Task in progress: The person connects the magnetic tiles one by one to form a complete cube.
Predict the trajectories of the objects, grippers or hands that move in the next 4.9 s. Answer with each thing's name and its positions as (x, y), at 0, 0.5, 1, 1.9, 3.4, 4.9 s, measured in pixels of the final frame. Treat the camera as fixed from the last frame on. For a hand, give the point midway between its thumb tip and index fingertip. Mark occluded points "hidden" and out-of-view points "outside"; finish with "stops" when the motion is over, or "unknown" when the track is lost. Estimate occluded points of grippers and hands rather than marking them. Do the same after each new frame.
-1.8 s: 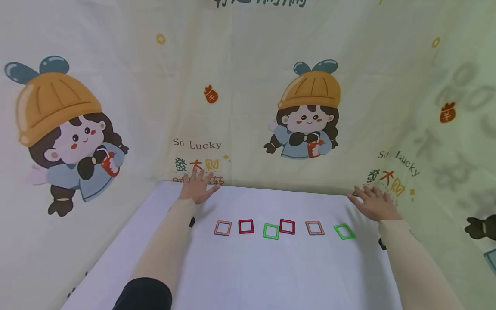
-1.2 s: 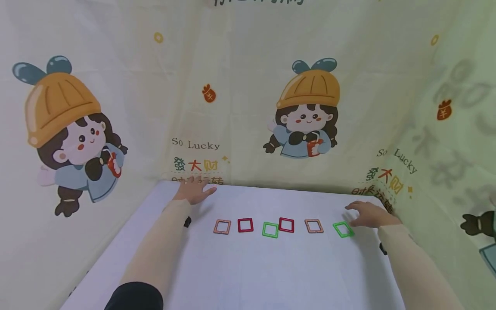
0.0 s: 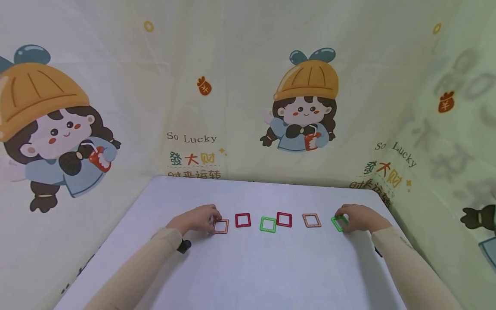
orange square magnetic tile: (221, 226) (225, 237) (240, 248) (257, 256) (268, 251) (265, 249)
green square magnetic tile: (340, 223) (341, 221) (342, 219) (340, 220) (281, 249) (275, 245)
left hand: (217, 230) (220, 240) (235, 252) (254, 262) (264, 256) (241, 214)
right hand: (343, 228) (343, 226) (346, 224) (342, 223) (281, 251) (274, 250)

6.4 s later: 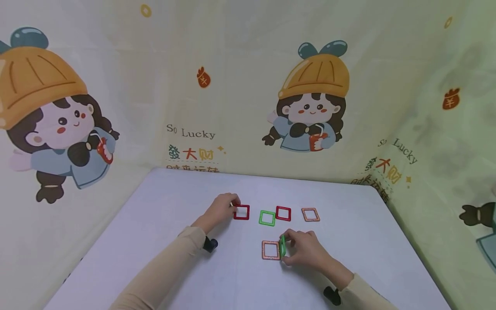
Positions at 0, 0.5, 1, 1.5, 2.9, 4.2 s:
green square magnetic tile: (283, 247) (282, 249) (280, 251) (282, 253) (284, 254) (284, 259)
red square magnetic tile: (242, 212) (246, 214) (259, 223) (267, 234) (274, 244) (277, 247)
left hand: (237, 210) (243, 213) (256, 223) (265, 233) (270, 244) (264, 240)

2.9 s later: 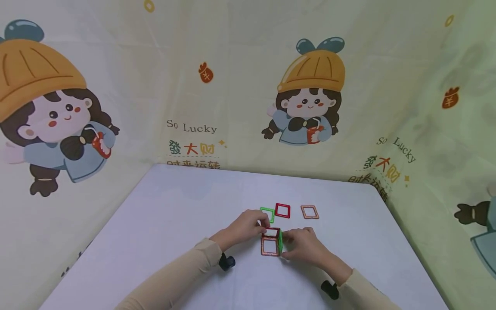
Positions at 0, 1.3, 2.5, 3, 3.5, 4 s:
green square magnetic tile: (281, 243) (281, 247) (272, 254) stops
red square magnetic tile: (271, 232) (274, 235) (278, 242) stops
green square magnetic tile: (267, 214) (266, 217) (261, 221) (259, 216) (259, 217) (262, 224)
left hand: (267, 233) (262, 230) (254, 229) (256, 219) (257, 218) (260, 224)
right hand: (282, 250) (281, 242) (281, 257) stops

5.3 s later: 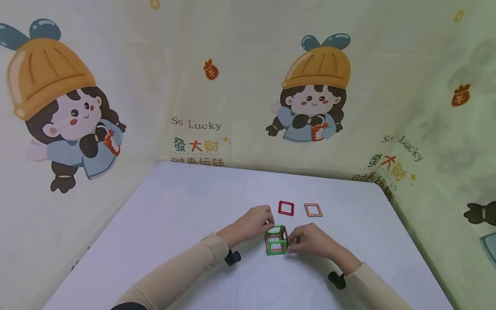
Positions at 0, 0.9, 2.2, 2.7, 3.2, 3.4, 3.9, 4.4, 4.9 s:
orange square magnetic tile: (275, 245) (276, 244) (276, 236) (274, 235) stops
green square magnetic tile: (277, 247) (277, 247) (270, 236) (266, 232) stops
red square magnetic tile: (284, 239) (286, 239) (283, 239) (277, 240) (275, 240) stops
green square magnetic tile: (275, 232) (275, 231) (286, 227) stops
red square magnetic tile: (286, 208) (286, 208) (265, 204) (263, 205) (264, 199) (264, 198) (268, 203) (272, 209) (274, 214)
left hand: (274, 230) (273, 213) (259, 211) (257, 212) (258, 204) (260, 202) (265, 201) (269, 208) (271, 212)
right hand: (288, 251) (284, 232) (291, 238) (286, 245) stops

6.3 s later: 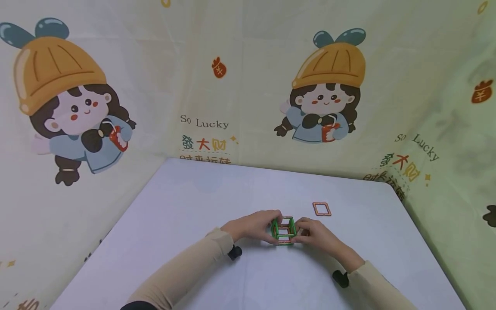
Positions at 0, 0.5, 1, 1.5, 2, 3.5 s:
orange square magnetic tile: (322, 209) (322, 209) (320, 211) (320, 212) (321, 211) (284, 221)
right hand: (294, 242) (303, 231) (321, 210) (324, 213) (324, 211) (284, 225)

